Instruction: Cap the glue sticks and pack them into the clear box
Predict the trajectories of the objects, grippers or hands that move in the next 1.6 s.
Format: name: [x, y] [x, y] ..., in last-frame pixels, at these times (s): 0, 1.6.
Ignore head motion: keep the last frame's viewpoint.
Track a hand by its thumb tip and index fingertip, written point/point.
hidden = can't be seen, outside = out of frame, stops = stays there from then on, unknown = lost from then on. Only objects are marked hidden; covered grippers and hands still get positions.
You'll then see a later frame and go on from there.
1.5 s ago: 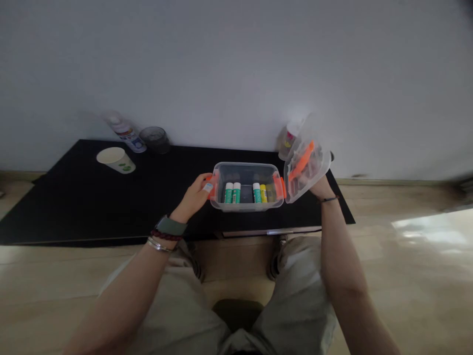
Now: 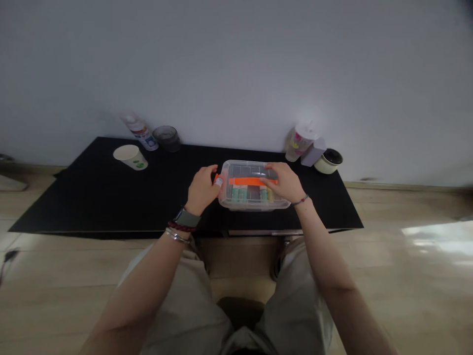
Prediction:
right hand: [262, 179]/[263, 169] [284, 178]/[284, 175]

